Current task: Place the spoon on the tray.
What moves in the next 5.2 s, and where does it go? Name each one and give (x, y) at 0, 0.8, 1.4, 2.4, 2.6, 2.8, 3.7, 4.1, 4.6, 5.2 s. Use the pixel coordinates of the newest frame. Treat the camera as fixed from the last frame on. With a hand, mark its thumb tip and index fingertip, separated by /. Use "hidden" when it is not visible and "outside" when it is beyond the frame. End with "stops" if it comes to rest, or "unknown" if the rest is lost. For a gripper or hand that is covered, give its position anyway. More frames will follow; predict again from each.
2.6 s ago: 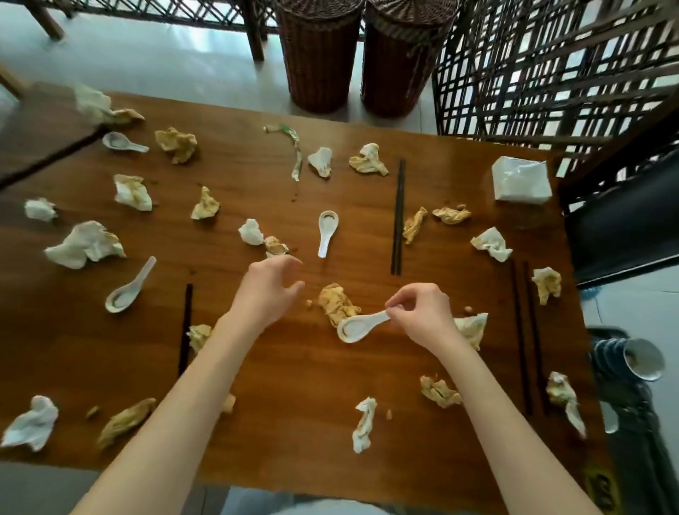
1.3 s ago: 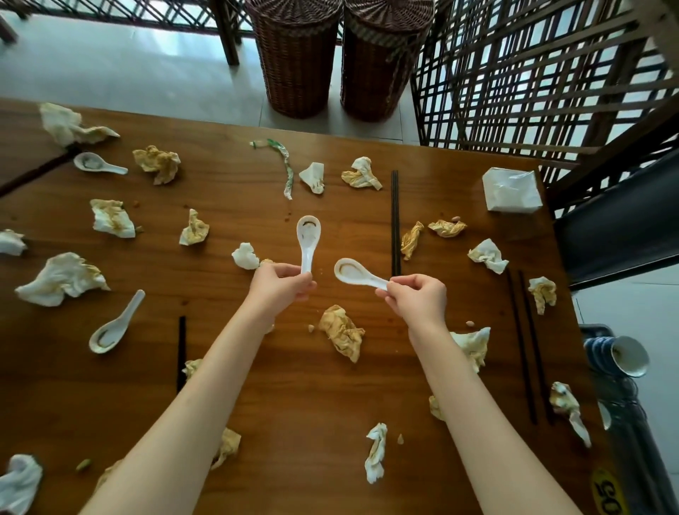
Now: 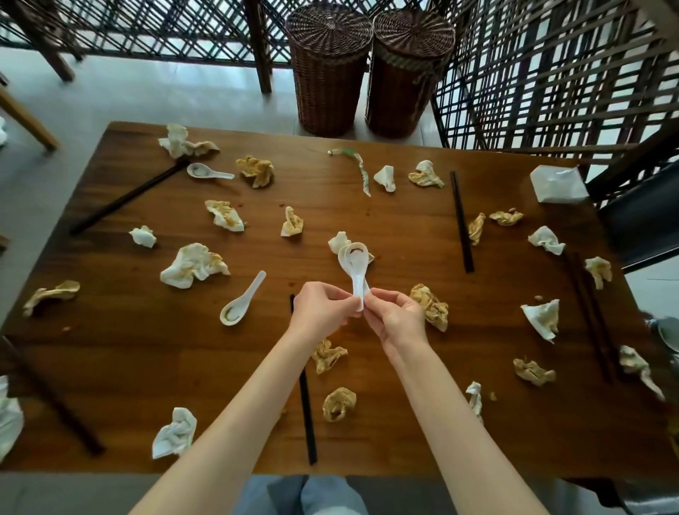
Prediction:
white soup spoon: (355, 269) (357, 273) (356, 280) (361, 286) (336, 278) (307, 273) (234, 304) (241, 307) (241, 266) (226, 234)
white soup spoon: (358, 270) (346, 271) (342, 269) (308, 290) (253, 284) (221, 271) (194, 255) (193, 257) (196, 242) (179, 220)
white soup spoon: (241, 302) (241, 302) (241, 302) (241, 302) (241, 302) (241, 302) (236, 308) (242, 309) (242, 268) hidden
left hand: (363, 292)/(361, 298) (324, 293)/(324, 289) (312, 289)/(316, 286) (297, 325)/(297, 315) (260, 321)/(254, 313) (221, 306)/(218, 299) (181, 281)/(181, 279) (182, 283)/(179, 279) (193, 271)/(190, 267) (191, 250)/(184, 245)
right hand: (363, 297)/(369, 293) (365, 294)/(373, 286) (356, 307)/(364, 295) (357, 315)/(363, 297) (334, 306)/(341, 289) (315, 295)/(318, 285) (245, 290)/(243, 275) (250, 277)/(254, 269) (264, 268)/(265, 262) (239, 255)/(247, 254)

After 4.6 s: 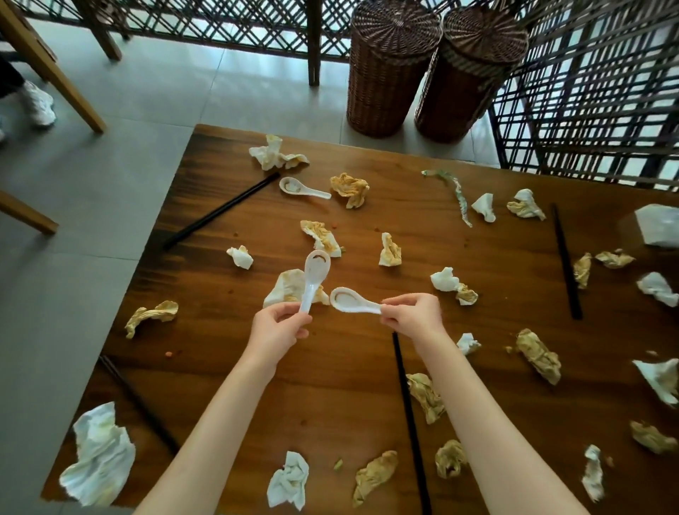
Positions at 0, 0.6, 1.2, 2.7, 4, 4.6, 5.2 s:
white soup spoon: (354, 303) (356, 274) (380, 207) (378, 193) outside outside outside
white soup spoon: (314, 276) (304, 253) (312, 193) (298, 188) outside outside outside
left hand: (310, 307)/(305, 301) (314, 287)/(304, 279) (337, 208)/(333, 213) (330, 184)/(336, 189) outside outside outside
right hand: (379, 307)/(382, 302) (371, 300)/(377, 298) (394, 226)/(399, 225) (393, 209)/(397, 209) outside outside outside

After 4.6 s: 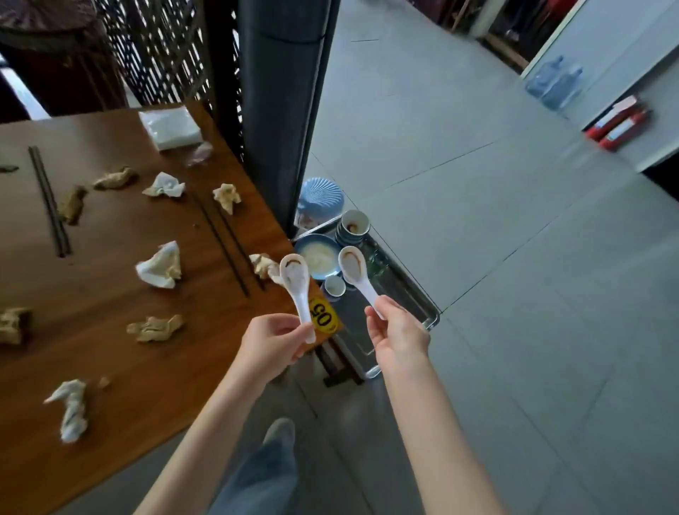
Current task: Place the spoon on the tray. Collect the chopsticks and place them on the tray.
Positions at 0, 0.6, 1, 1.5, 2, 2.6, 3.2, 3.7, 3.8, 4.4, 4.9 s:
white soup spoon: (359, 275) (398, 250) (384, 286) (361, 301) (360, 305) stops
white soup spoon: (298, 284) (365, 262) (366, 298) (345, 313) stops
left hand: (314, 321)/(316, 329) (383, 281)/(379, 285) (379, 318)/(386, 322) (356, 327)/(354, 329) (354, 327)/(350, 330) (353, 327)/(348, 330) (352, 328)/(348, 329) (353, 325)/(350, 327) (355, 323)/(351, 324) (379, 273)/(370, 268) (379, 293)/(351, 276)
right hand: (369, 300)/(375, 301) (411, 264)/(412, 265) (397, 300)/(398, 296) (370, 313)/(372, 310) (367, 317)/(368, 315) (366, 321)/(366, 318) (366, 325)/(367, 320) (372, 321)/(375, 320) (376, 318)/(379, 316) (401, 256)/(392, 244) (400, 263)/(376, 236)

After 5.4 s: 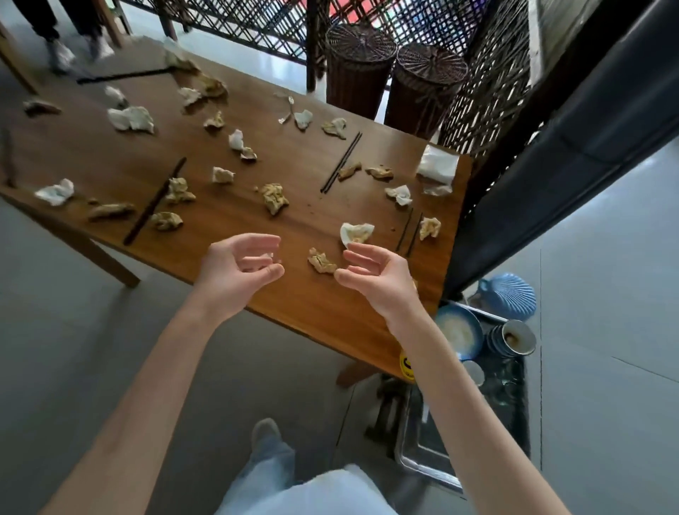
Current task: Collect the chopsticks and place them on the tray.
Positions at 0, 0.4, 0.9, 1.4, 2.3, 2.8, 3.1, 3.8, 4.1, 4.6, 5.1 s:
pair of black chopsticks: (155, 201) (155, 201) (155, 201) (155, 201) (155, 201) (159, 198) (157, 194) (142, 137) (97, 103) (31, 93) (32, 103)
left hand: (286, 265)/(280, 233) (283, 215)/(282, 190) (280, 176)/(280, 159) (188, 151)/(192, 137) (113, 131)/(121, 123) (109, 131)/(117, 127) (103, 131)/(113, 128) (82, 126)/(90, 124) (61, 122)/(68, 120) (14, 133)/(19, 133) (13, 151)/outside
right hand: (330, 268)/(345, 241) (327, 229)/(343, 209) (310, 186)/(322, 170) (222, 161)/(239, 151) (160, 154)/(180, 153) (177, 173)/(187, 174) (177, 168)/(181, 170) (161, 116)/(172, 117) (122, 85)/(133, 83) (60, 75)/(69, 77) (51, 85)/(60, 86)

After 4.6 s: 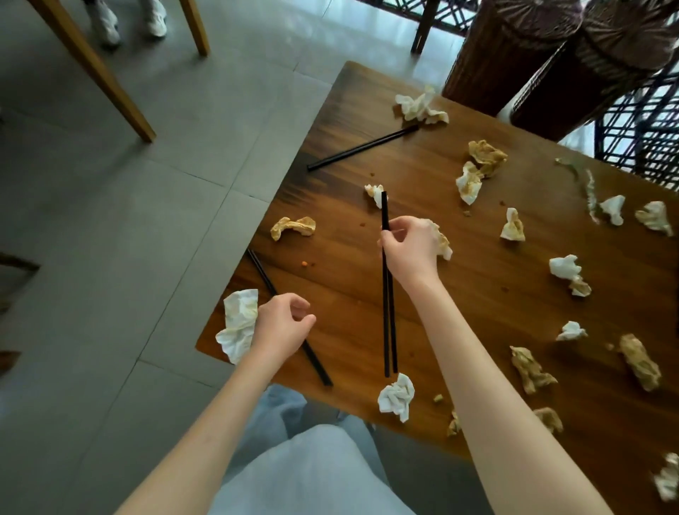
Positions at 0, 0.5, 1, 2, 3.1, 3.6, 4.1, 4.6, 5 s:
pair of black chopsticks: (388, 287) (390, 302) (413, 315) (416, 314) (430, 293) (452, 290) (463, 288) (446, 279) (412, 248)
pair of black chopsticks: (291, 321) (291, 321) (290, 316) (349, 297) (416, 296) (430, 295) (437, 292) (428, 284) (402, 255)
left hand: (314, 311)/(307, 301) (312, 334)/(290, 334) (322, 341)/(302, 350) (358, 334)/(342, 325) (410, 322)/(397, 309) (426, 319)/(413, 307) (443, 322)/(427, 312) (430, 310)/(429, 316) (397, 277)/(396, 280)
right hand: (385, 226)/(385, 220) (374, 244)/(373, 236) (401, 256)/(398, 247) (416, 257)/(413, 251) (454, 250)/(441, 247) (474, 244)/(458, 245) (481, 238)/(466, 238) (469, 232)/(452, 231) (435, 207)/(425, 205)

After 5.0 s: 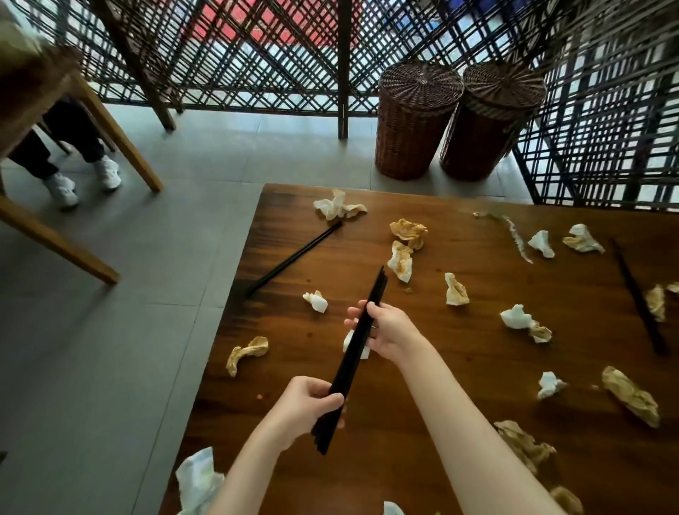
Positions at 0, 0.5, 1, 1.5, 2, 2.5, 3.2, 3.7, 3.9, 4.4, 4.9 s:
pair of black chopsticks: (351, 359) (337, 313) (346, 291) (350, 292) (375, 303) (419, 347) (565, 420) (623, 386) (659, 379) outside outside
pair of black chopsticks: (349, 362) (336, 315) (345, 293) (349, 294) (373, 306) hidden hidden hidden hidden hidden hidden
pair of black chopsticks: (294, 258) (294, 258) (301, 251) (300, 255) (361, 282) (409, 342) (552, 415) hidden hidden hidden hidden
left hand: (345, 394)/(346, 397) (319, 338)/(320, 338) (283, 266)/(274, 253) (281, 271)/(272, 268) (341, 308)/(340, 305) (395, 359)/(389, 358) (562, 443)/(553, 442) (594, 362)/(581, 360) (608, 338)/(595, 340) (671, 325)/(656, 331) (655, 329)/(649, 328)
right hand: (366, 306)/(356, 307) (359, 275)/(350, 273) (364, 258)/(357, 257) (369, 260)/(361, 257) (398, 269)/(388, 264) (450, 311)/(441, 305) (582, 363)/(578, 361) (653, 343)/(651, 338) outside outside outside

